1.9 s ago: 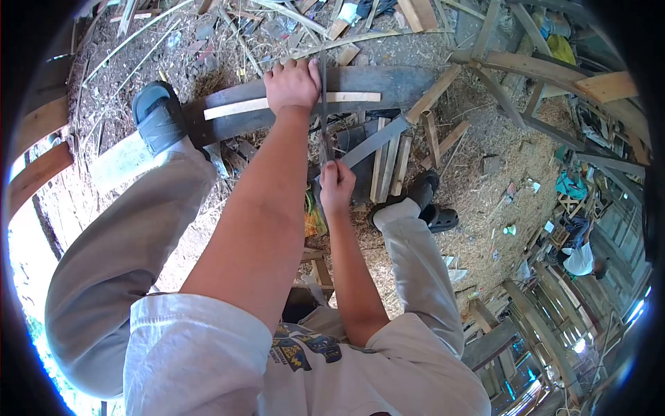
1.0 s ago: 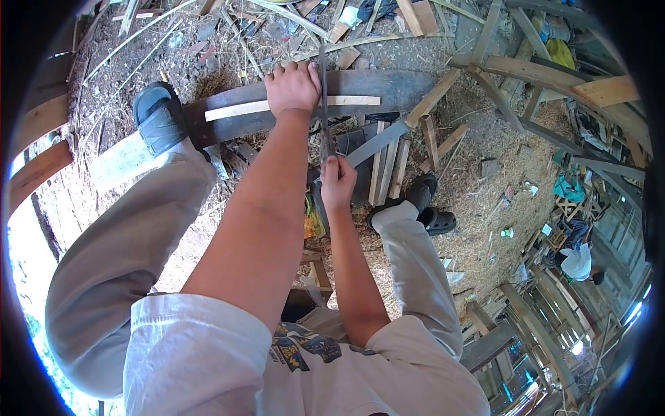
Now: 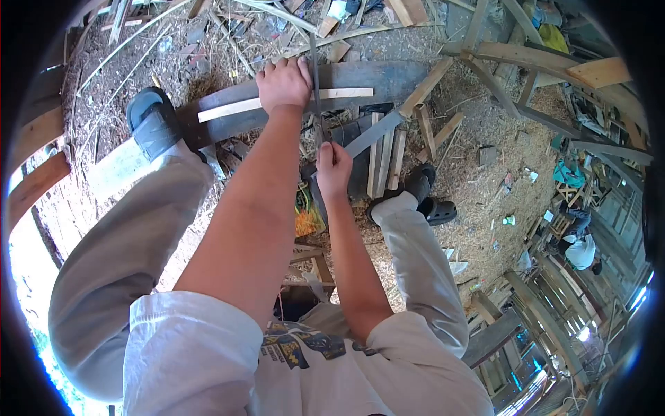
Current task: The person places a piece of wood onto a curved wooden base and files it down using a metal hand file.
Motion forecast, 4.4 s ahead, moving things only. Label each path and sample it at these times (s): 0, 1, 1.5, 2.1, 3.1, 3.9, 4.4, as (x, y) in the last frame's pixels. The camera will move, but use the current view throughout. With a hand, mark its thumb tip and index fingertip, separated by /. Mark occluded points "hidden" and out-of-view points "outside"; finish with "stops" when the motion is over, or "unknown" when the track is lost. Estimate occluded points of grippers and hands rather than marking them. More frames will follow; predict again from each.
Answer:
metal hand file: (317, 96) (316, 97) (319, 106) (317, 115) (317, 124) (317, 116) (317, 92)
right hand: (323, 151)/(319, 162) (322, 148)/(319, 157) (325, 158)/(321, 171) (323, 160)/(321, 173) (324, 167)/(321, 180) (323, 164)/(320, 172) (324, 146)/(319, 155)

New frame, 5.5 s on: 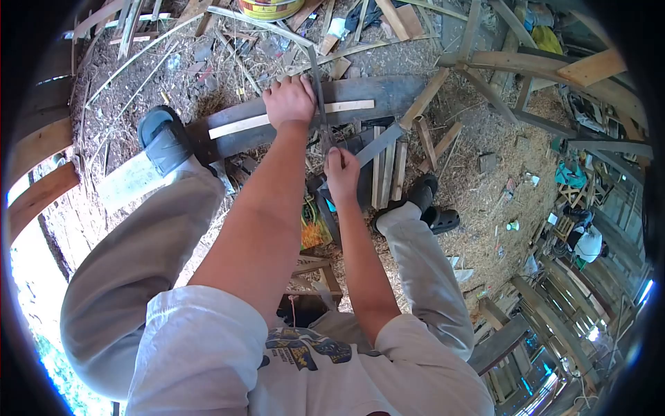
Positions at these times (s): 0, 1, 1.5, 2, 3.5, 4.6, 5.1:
metal hand file: (321, 104) (322, 132) (320, 105) (324, 140) (324, 141) (325, 136) (371, 123)
thin wooden strip: (291, 113) (291, 114) (291, 113) (291, 114) (291, 113) (292, 110) (302, 123)
right hand: (331, 155)/(329, 169) (331, 177)/(330, 186) (329, 153)/(327, 166) (332, 187)/(328, 196) (333, 185)/(331, 199) (336, 183)/(333, 197) (373, 170)/(363, 186)

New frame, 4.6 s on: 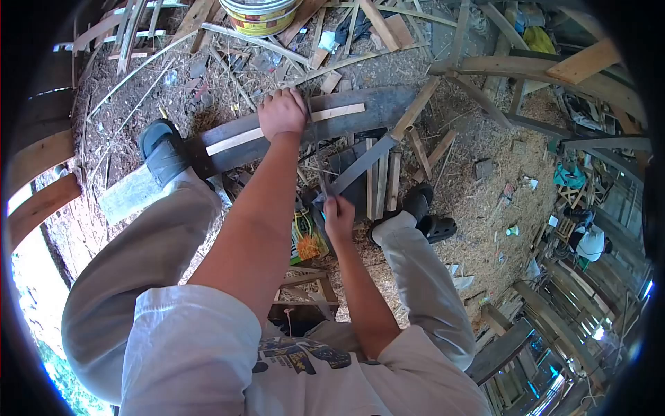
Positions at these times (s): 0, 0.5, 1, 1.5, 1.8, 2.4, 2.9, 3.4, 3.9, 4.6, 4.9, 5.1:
metal hand file: (317, 150) (360, 135) (336, 138) (319, 128) (315, 133) (317, 135) (317, 146) (318, 151) (320, 143) stops
thin wooden strip: (285, 125) (294, 137) (287, 132) (286, 126) stops
left hand: (293, 89)/(287, 98) (295, 103)/(287, 101) (293, 96)/(282, 89) (292, 88)/(279, 90) (301, 87)/(281, 92) (300, 89)/(283, 94) (296, 89)/(285, 97) (297, 91)/(289, 99) (298, 91)/(289, 99) (302, 87)/(288, 98) stops
right hand: (329, 195)/(327, 210) (363, 182)/(355, 198) (343, 181)/(340, 197) (325, 171)/(324, 185) (320, 175)/(318, 187) (320, 177)/(319, 192) (324, 188)/(321, 204) (325, 192)/(323, 208) (326, 186)/(325, 203) stops

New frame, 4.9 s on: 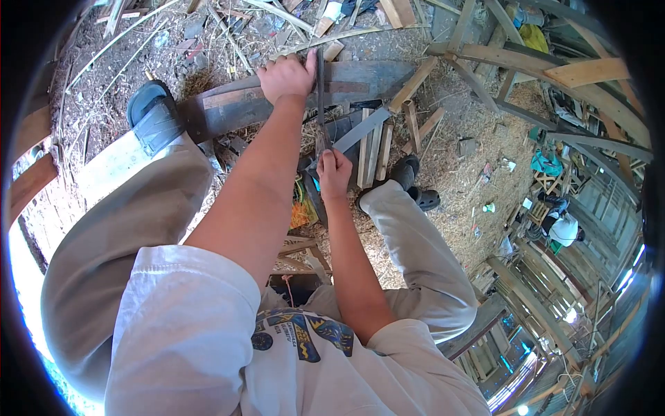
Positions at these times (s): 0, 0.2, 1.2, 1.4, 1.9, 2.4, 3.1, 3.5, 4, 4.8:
metal hand file: (320, 107) (319, 110) (320, 111) (320, 106) (321, 113) (320, 99) (321, 110) (325, 113) (323, 111) (317, 123)
left hand: (312, 52)/(290, 65) (312, 52)/(291, 66) (304, 56)/(290, 64) (303, 56)/(290, 63) (301, 56)/(292, 63) (299, 57)/(291, 64) (298, 54)/(291, 62) (301, 56)/(292, 62) (305, 61)/(295, 65) (307, 62)/(296, 64)
right hand: (325, 150)/(323, 165) (323, 153)/(321, 168) (324, 152)/(321, 167) (325, 147)/(322, 161) (324, 155)/(322, 170) (323, 142)/(320, 157) (324, 156)/(321, 168) (334, 156)/(330, 169) (323, 154)/(319, 164) (315, 169)/(311, 179)

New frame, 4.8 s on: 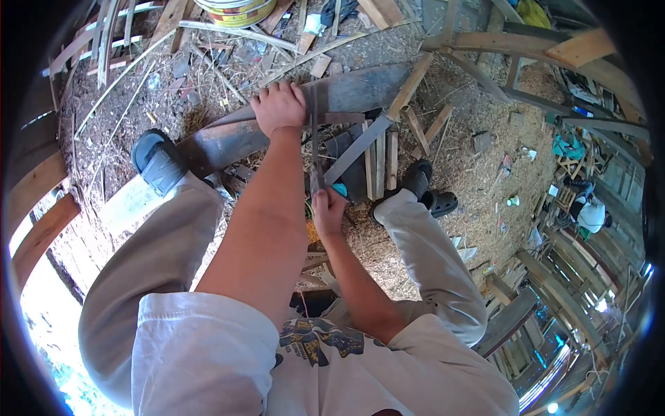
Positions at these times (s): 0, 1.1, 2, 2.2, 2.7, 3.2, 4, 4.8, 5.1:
metal hand file: (315, 144) (314, 154) (314, 136) (315, 149) (314, 140) (315, 128) (314, 152) (337, 112) (338, 126)
right hand: (318, 189)/(316, 200) (316, 198)/(313, 207) (318, 182)/(316, 192) (319, 194)/(318, 204) (317, 186)/(316, 196) (318, 174)/(314, 181) (317, 192)/(313, 201) (334, 158)/(330, 171) (336, 171)/(332, 184)

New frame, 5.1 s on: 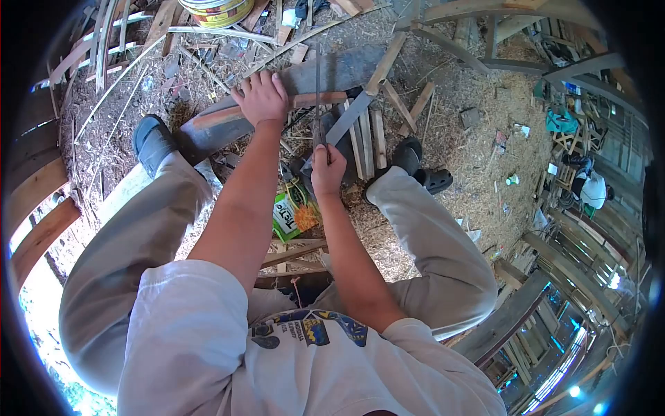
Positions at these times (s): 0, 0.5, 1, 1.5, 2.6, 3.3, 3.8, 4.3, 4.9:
metal hand file: (317, 102) (309, 108) (299, 117) (301, 125) (300, 120) (300, 122) (301, 130) (300, 133) (318, 125)
left hand: (274, 75)/(266, 75) (275, 82)/(263, 73) (274, 75)/(259, 69) (275, 75)/(262, 77) (273, 78)/(264, 80) (273, 78)/(264, 80) (273, 78)/(265, 80) (273, 78)/(264, 80) (276, 92)/(262, 77)
right hand: (319, 145)/(317, 159) (317, 155)/(317, 168) (308, 156)/(305, 168) (307, 165)/(305, 178) (307, 164)/(306, 176) (306, 166)/(306, 178) (308, 172)/(308, 186) (308, 175)/(306, 188) (323, 167)/(320, 182)

